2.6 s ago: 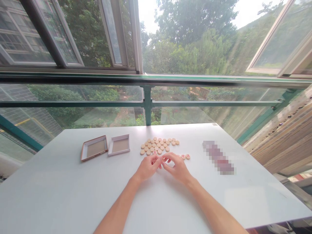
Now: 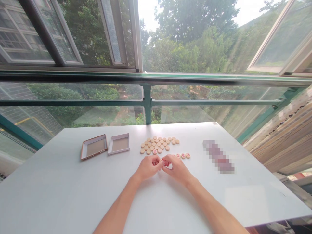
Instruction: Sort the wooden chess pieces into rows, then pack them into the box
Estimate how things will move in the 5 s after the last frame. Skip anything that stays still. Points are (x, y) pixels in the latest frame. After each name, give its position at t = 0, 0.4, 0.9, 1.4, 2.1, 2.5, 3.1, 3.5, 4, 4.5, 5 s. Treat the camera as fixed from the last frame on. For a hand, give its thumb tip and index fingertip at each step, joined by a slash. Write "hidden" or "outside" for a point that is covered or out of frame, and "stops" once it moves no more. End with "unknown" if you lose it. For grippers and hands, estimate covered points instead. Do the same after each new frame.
round wooden chess piece with red character: (162, 162) (163, 161) (173, 154) (172, 156) stops
round wooden chess piece with red character: hidden hidden hidden hidden (162, 160) (167, 157) (168, 155) (168, 157) (168, 157) (168, 157) hidden
left hand: (163, 162)/(161, 168) (163, 159)/(162, 167) (162, 159)/(162, 164) (162, 160)/(162, 165) (163, 160)/(164, 164) (162, 160)/(163, 165) (162, 160)/(162, 165) (162, 161)/(163, 165) (161, 157)/(162, 161) (155, 156)/(156, 152) (156, 157)/(155, 157)
right hand: (163, 166)/(163, 165) (164, 164)/(164, 163) (173, 155)/(172, 150) (174, 156)/(170, 152) (163, 165)/(161, 161) (169, 159)/(167, 156) (170, 158)/(168, 154) (169, 159)/(168, 156) (169, 159)/(167, 156) (169, 158)/(167, 155) (168, 158)/(165, 157)

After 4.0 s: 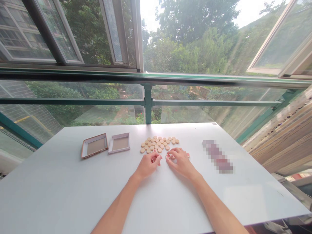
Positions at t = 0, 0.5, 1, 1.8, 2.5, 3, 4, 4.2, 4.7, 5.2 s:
round wooden chess piece with red character: (155, 151) (154, 152) (155, 154) (157, 155) (155, 159) (155, 157) stops
left hand: (161, 156)/(161, 160) (155, 155)/(156, 151) (156, 156)/(155, 156) (159, 154)/(158, 151) (154, 157)/(159, 153) (156, 159)/(158, 155) (157, 159)/(158, 156) (157, 159)/(158, 156) (157, 160)/(158, 154) (157, 159)/(158, 153)
right hand: (169, 159)/(167, 155) (169, 157)/(167, 154) (168, 158)/(165, 156) (161, 158)/(157, 153) (155, 164)/(154, 157) (156, 160)/(156, 156) (158, 156)/(158, 159) (159, 156)/(158, 158) (157, 158)/(157, 157) (159, 155)/(156, 158)

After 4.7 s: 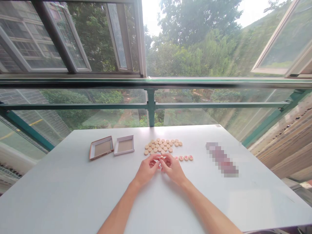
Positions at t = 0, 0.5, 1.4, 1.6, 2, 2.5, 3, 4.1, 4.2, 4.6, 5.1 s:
round wooden chess piece with dark character: (163, 152) (163, 152) (163, 152) (163, 152) (163, 152) (163, 152) (163, 152) (160, 153) (160, 153) (164, 156) (166, 158)
left hand: (161, 162)/(162, 156) (161, 161)/(162, 156) (161, 165)/(162, 159) (162, 164)/(163, 160) (167, 159)/(168, 157) (166, 161)/(166, 156) (160, 159)/(164, 154) (160, 159)/(161, 156) (160, 157)/(161, 154) (164, 157)/(164, 153) (167, 160)/(165, 158)
right hand: (161, 160)/(160, 159) (163, 157)/(160, 161) (167, 159)/(164, 159) (178, 152)/(175, 150) (182, 149)/(179, 147) (178, 151)/(175, 148) (171, 156)/(168, 152) (168, 160)/(166, 158) (167, 160)/(166, 157) (168, 160)/(165, 154) (167, 162)/(164, 159)

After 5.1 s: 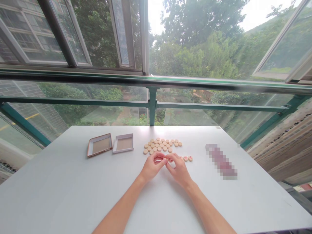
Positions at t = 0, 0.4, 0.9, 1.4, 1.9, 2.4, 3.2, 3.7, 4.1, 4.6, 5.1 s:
round wooden chess piece with dark character: (166, 157) (165, 157) (164, 157) (165, 157) (164, 157) (165, 157) (165, 157) (159, 155) (159, 158) stops
left hand: (167, 160)/(165, 157) (166, 158)/(164, 159) (164, 155)/(163, 157) (166, 158)/(163, 157) (164, 156)/(163, 156) (165, 158)/(164, 157) (165, 157)/(165, 156) (159, 155)/(161, 157) (160, 158)/(159, 159) stops
right hand: (167, 161)/(164, 159) (166, 160)/(164, 160) (165, 162)/(163, 155) (166, 162)/(163, 156) (164, 161)/(163, 155) (165, 161)/(164, 156) (165, 161)/(164, 156) (169, 158)/(168, 154) (169, 159)/(166, 157) (169, 158)/(168, 153) (168, 157)/(166, 152)

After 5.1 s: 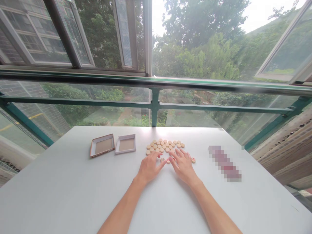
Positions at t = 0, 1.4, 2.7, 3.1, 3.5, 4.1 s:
left hand: (164, 161)/(163, 156) (165, 161)/(166, 159) (165, 160)/(167, 160) stops
right hand: (171, 159)/(169, 154) (169, 164)/(164, 161) (168, 163)/(167, 157) (169, 161)/(167, 160) stops

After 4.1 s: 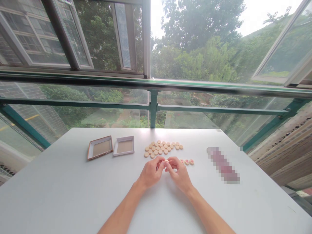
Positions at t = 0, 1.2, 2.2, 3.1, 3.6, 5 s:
round wooden chess piece: (166, 162) (163, 161) (163, 162) (156, 161) stops
left hand: (164, 163)/(166, 164) (163, 161)/(164, 166) (163, 163)/(164, 163) (156, 161)/(155, 163) (155, 159)/(154, 165) (155, 164)/(156, 162)

